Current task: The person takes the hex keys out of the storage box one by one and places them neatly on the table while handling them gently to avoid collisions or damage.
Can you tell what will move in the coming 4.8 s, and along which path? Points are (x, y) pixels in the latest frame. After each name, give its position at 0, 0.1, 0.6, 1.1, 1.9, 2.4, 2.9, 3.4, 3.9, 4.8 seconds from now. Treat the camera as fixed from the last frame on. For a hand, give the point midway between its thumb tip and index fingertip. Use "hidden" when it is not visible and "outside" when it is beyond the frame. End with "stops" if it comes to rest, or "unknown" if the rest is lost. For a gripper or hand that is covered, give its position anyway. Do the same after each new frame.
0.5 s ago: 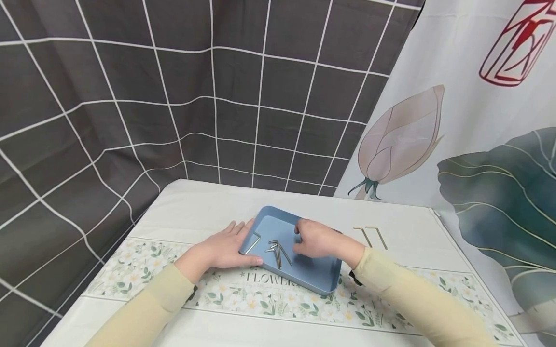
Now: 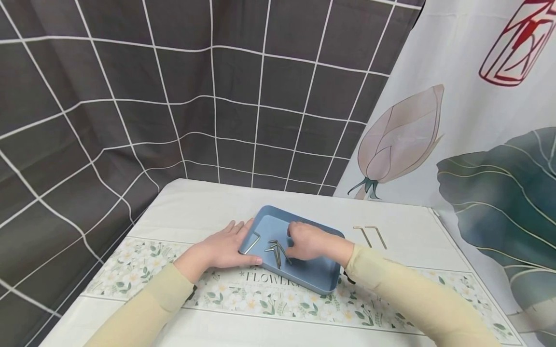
silver L-shaped hex key: (282, 251) (282, 251) (280, 248) (279, 247) (278, 246) (279, 245) (280, 242) (284, 239) (287, 236) (294, 232)
right hand: (292, 246) (291, 247) (288, 250) (287, 253) (287, 251) (288, 252) (290, 251) (294, 247) (298, 238) (307, 240)

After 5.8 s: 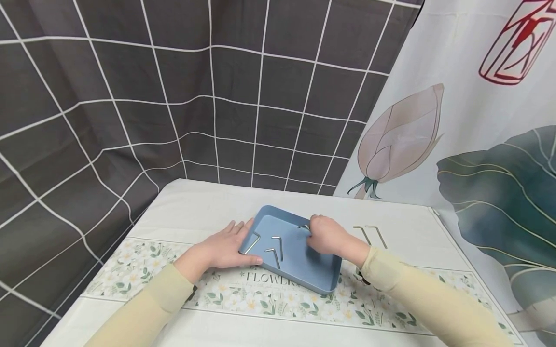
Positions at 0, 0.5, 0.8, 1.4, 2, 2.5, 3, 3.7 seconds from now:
silver L-shaped hex key: (307, 227) (317, 224) (322, 222) (342, 220) (360, 220) (374, 221) (384, 225) (393, 228)
right hand: (316, 238) (324, 234) (330, 230) (349, 227) (368, 228) (383, 233) (394, 236) (404, 240)

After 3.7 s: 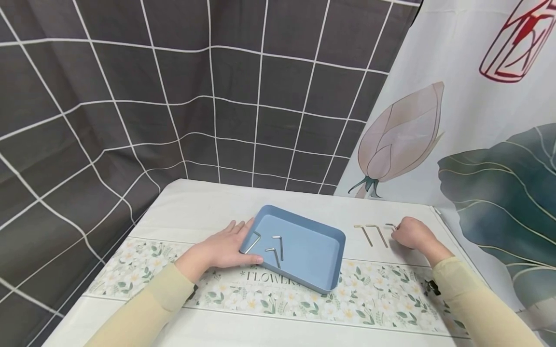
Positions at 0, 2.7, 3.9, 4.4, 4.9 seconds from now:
right hand: (405, 239) (400, 239) (378, 215) (361, 214) (348, 215)

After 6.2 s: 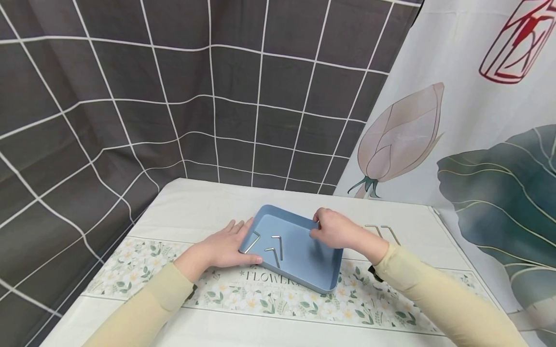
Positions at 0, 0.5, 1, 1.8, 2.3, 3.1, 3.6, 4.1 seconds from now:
right hand: (318, 228) (308, 233) (299, 238) (284, 247) (284, 251) (282, 254) (286, 252) (286, 251)

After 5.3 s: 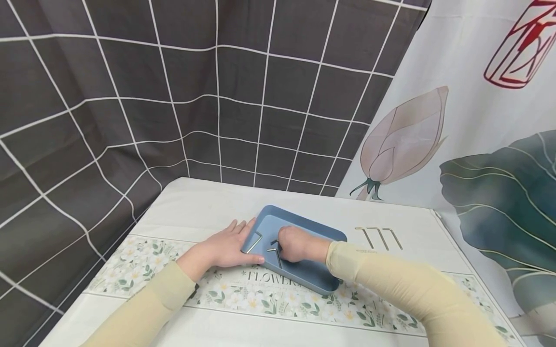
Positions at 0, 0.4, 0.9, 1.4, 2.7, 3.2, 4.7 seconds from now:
silver L-shaped hex key: (277, 242) (280, 242) (284, 239) (291, 238) (311, 234) (319, 236) (360, 230)
right hand: (288, 253) (291, 253) (295, 250) (301, 249) (318, 246) (328, 245) (369, 240)

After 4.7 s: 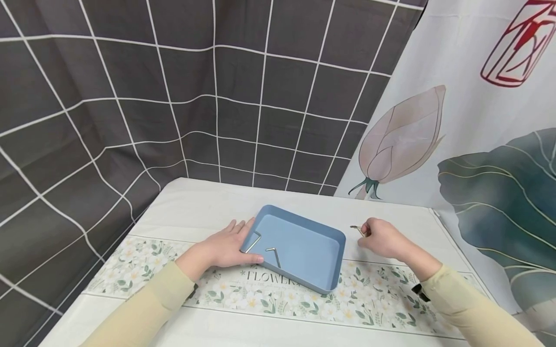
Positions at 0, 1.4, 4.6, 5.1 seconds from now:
silver L-shaped hex key: (359, 229) (384, 227) hidden (402, 231)
right hand: (368, 239) (394, 235) unknown

